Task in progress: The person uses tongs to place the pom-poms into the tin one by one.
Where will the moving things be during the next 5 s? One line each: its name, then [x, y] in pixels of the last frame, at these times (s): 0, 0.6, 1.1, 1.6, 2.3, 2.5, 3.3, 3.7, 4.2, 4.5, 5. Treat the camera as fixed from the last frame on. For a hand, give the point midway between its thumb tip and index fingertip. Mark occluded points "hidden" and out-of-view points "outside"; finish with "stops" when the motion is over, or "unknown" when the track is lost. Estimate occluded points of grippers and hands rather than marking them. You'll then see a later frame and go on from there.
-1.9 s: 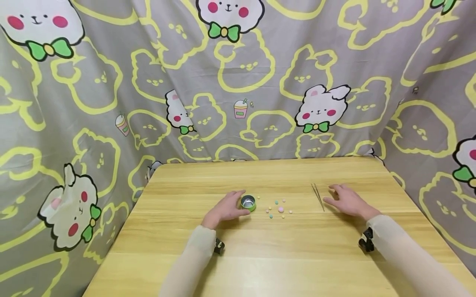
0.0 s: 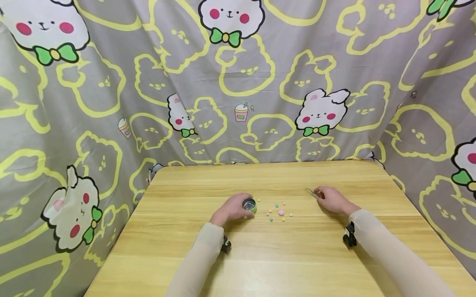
metal tweezer tongs: [315, 195] [313, 194] [305, 202] [302, 207] [301, 210] [302, 211] [301, 210] [299, 204] [293, 197] [288, 195] [279, 194]
small pale pink pom-pom: [292, 215] [292, 215] [292, 215] [292, 215] [292, 215] [292, 215] [291, 212] [289, 207] [283, 199] [278, 197] [269, 196]
right hand: [317, 195] [315, 196] [308, 204] [304, 210] [303, 212] [302, 212] [302, 212] [300, 207] [294, 199] [289, 197] [280, 195]

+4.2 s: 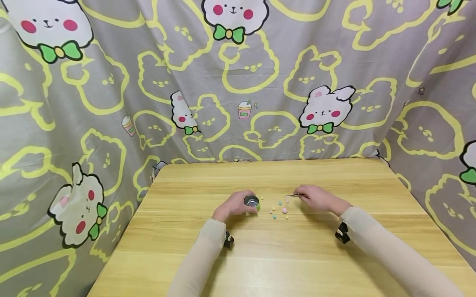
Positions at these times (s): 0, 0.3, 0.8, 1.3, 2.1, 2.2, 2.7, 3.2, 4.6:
metal tweezer tongs: [297, 196] [292, 194] [283, 192] [273, 194] [265, 197] [264, 197] [263, 197] [261, 196] [295, 190]
small pale pink pom-pom: [286, 197] [281, 195] [272, 194] [263, 197] [255, 200] [254, 201] [252, 200] hidden hidden
right hand: [297, 197] [293, 195] [284, 193] [275, 195] [268, 198] [268, 198] [265, 199] [262, 197] [295, 192]

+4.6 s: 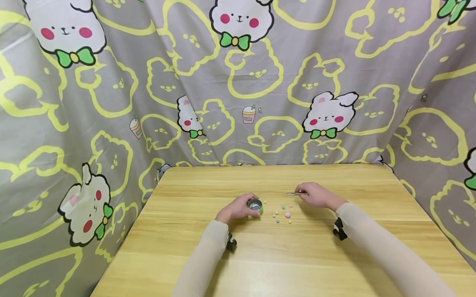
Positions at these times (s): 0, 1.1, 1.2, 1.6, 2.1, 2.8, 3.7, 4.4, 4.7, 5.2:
metal tweezer tongs: [298, 193] [301, 201] [300, 201] [301, 202] [302, 203] [298, 198] [291, 194] [281, 194] [274, 196] [267, 199]
small pale pink pom-pom: [291, 205] [291, 205] [291, 205] [291, 205] [291, 205] [288, 200] [280, 196] [270, 195] [264, 197] [257, 202]
right hand: [298, 195] [302, 203] [302, 204] [302, 204] [304, 205] [299, 199] [290, 196] [280, 196] [274, 197] [268, 200]

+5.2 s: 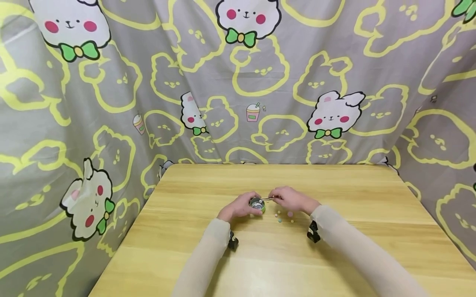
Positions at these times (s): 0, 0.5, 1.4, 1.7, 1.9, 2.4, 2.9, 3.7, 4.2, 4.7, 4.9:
metal tweezer tongs: [270, 199] [269, 198] [269, 198] [275, 198] [278, 197] [290, 198] [299, 202] [301, 209] stops
right hand: [271, 200] [271, 201] [270, 201] [275, 200] [278, 199] [291, 200] [300, 205] [303, 212] stops

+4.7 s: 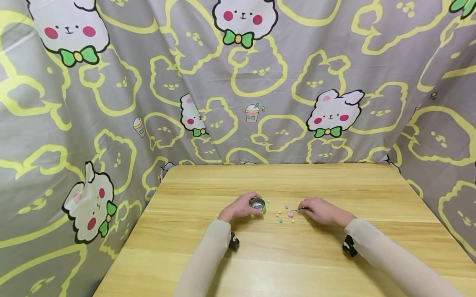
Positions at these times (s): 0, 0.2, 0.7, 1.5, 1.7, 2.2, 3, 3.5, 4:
metal tweezer tongs: [301, 209] [301, 207] [300, 202] [290, 192] [284, 191] [276, 195] [269, 199] stops
large pink pom-pom: [291, 214] [291, 212] [289, 205] [279, 194] [274, 194] [265, 199] [259, 204] [257, 204] hidden
right hand: [302, 212] [302, 210] [301, 205] [290, 195] [284, 194] [276, 197] [271, 201] stops

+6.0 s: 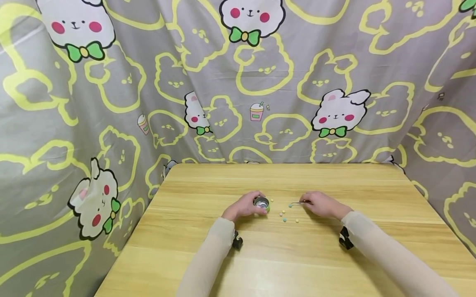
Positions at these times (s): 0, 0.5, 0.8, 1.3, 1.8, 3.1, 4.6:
metal tweezer tongs: [300, 202] [301, 202] [300, 201] [300, 199] [300, 200] [286, 195] [275, 198]
small teal pom-pom: [290, 205] [290, 205] [289, 204] [289, 203] [288, 202] [275, 196] [264, 202]
right hand: [303, 206] [303, 206] [302, 205] [302, 203] [302, 203] [289, 197] [277, 199]

